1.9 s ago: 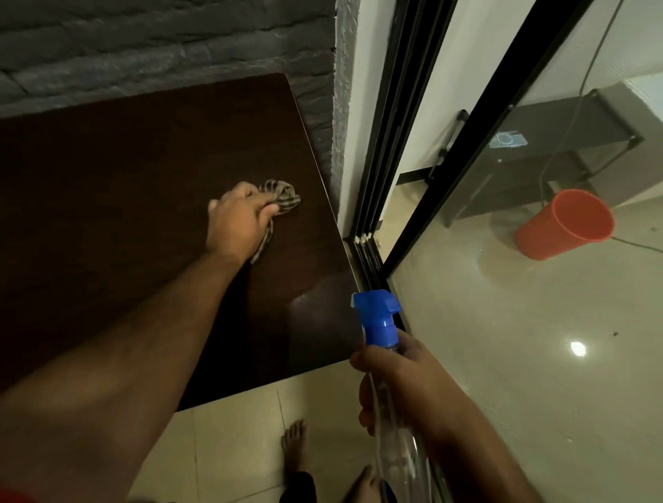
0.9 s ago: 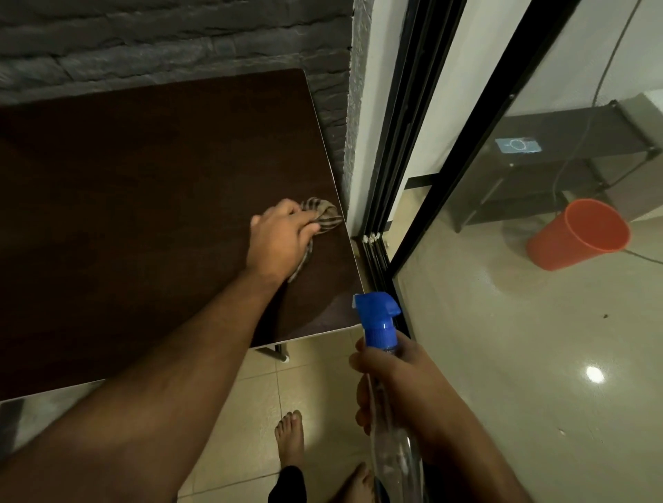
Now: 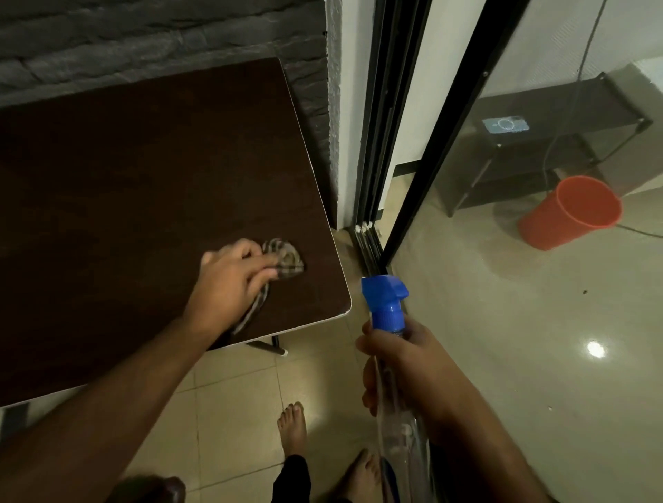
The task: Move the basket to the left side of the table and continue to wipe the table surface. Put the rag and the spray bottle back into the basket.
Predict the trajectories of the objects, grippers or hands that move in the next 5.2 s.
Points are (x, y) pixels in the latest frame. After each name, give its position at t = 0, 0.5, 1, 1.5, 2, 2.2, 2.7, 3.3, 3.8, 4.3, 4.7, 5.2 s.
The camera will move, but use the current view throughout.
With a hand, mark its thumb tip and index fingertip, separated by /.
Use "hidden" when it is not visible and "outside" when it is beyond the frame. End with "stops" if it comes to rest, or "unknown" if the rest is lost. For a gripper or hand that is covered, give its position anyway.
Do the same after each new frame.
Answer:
checkered rag: (275, 265) (315, 322) (214, 330) (0, 404) outside outside outside outside outside outside outside outside
clear spray bottle with blue nozzle: (396, 399) (384, 402) (330, 374) (108, 380) outside outside outside outside outside outside outside outside
left hand: (271, 269)/(275, 255) (305, 332)/(312, 318) (210, 314)/(211, 305) outside outside outside outside outside outside outside outside outside
right hand: (354, 344)/(361, 330) (337, 338)/(343, 323) (273, 312)/(284, 288) outside unknown

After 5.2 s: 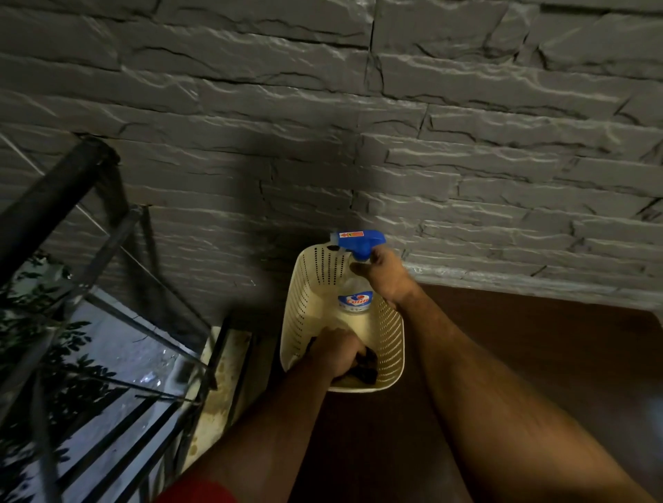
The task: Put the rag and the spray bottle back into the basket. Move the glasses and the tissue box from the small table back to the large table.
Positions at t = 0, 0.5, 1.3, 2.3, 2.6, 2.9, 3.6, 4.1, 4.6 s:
left hand: (358, 357)/(361, 354) (362, 355)/(358, 346) outside unknown
right hand: (355, 268)/(354, 252) (396, 309)/(398, 288) outside unknown

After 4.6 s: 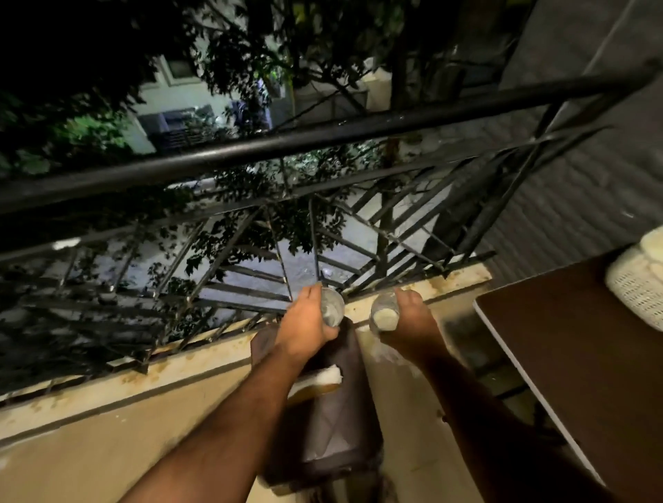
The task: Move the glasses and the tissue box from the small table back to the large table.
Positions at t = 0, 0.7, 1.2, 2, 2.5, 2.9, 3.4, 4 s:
clear drinking glass: (329, 308) (659, 362) outside outside outside outside outside outside
clear drinking glass: (385, 314) outside outside outside outside outside outside outside
left hand: (338, 329)/(317, 283) outside outside outside outside outside outside outside
right hand: (374, 329)/(392, 293) outside outside outside outside outside outside outside

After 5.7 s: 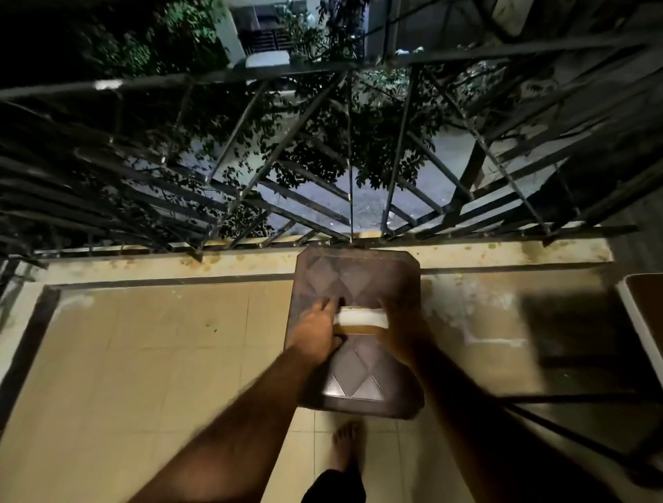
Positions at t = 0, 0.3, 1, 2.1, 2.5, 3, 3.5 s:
wooden tissue box with white tissues: (359, 320) (358, 323) outside hidden hidden hidden hidden
left hand: (340, 339)/(335, 295) (342, 330)/(343, 306) outside unknown

